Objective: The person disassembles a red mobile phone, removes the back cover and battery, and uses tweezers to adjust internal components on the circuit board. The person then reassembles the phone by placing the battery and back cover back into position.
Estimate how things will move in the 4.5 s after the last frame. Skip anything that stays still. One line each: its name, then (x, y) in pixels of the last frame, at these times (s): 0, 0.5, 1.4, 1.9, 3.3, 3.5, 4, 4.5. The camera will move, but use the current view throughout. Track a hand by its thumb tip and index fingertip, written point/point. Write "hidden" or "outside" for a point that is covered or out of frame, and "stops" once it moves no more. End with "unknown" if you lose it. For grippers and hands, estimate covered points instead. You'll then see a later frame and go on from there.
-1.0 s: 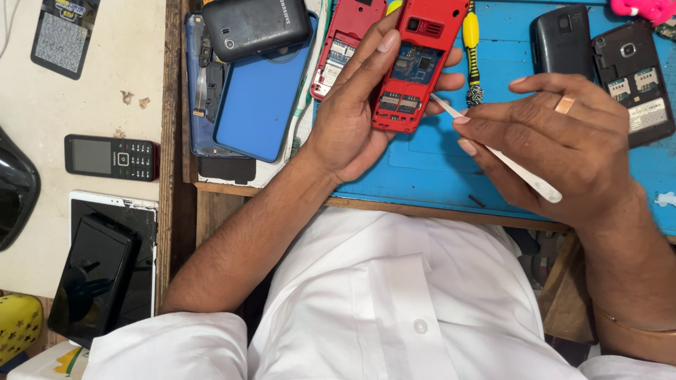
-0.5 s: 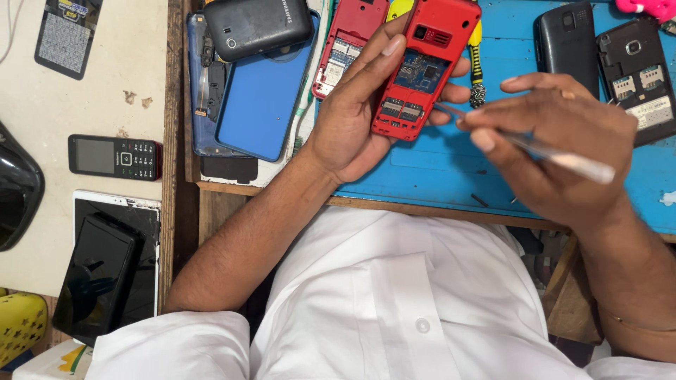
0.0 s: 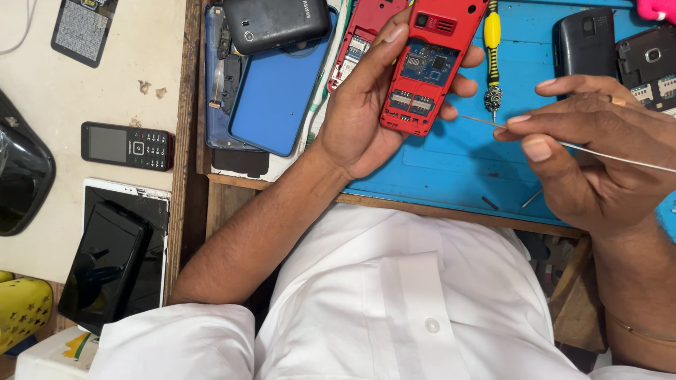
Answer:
red mobile phone with exposed blue circuit board: (430, 59) (419, 53) (441, 58) (454, 77) (441, 72) (441, 74) stops
silver metal tweezers: (570, 146) (556, 157) (536, 119) (591, 86) (527, 125) (522, 130) (522, 136) (522, 137)
left hand: (390, 31)/(442, 21) (374, 23)/(440, 26) (441, 67)/(437, 29) (464, 90)/(438, 69) (451, 91)/(443, 59) (450, 94)/(442, 62) (452, 100)/(446, 64) (455, 102)/(451, 62)
right hand: (525, 133)/(524, 126) (487, 151)/(494, 151) (477, 133)/(493, 115) (540, 92)/(537, 71) (476, 154)/(475, 131) (473, 160)/(469, 127) (469, 169)/(473, 143) (466, 172)/(467, 138)

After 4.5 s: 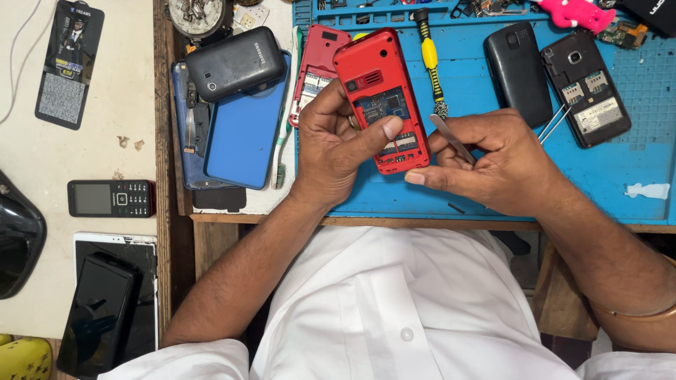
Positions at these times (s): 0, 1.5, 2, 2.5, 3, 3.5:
red mobile phone with exposed blue circuit board: (382, 101) (393, 99) (396, 118) (401, 125) (412, 135) (412, 132)
silver metal tweezers: (458, 148) (486, 125) (480, 138) (477, 138) (490, 122) (479, 123)
left hand: (394, 124)/(384, 90) (399, 120)/(370, 53) (394, 124)/(372, 65) (405, 132)/(383, 77) (415, 142)/(401, 82) (411, 139)/(402, 91)
right hand: (416, 184)/(412, 153) (431, 155)/(433, 123) (422, 187)/(433, 144) (422, 185)/(434, 147) (437, 148)/(435, 133) (435, 139)/(429, 128)

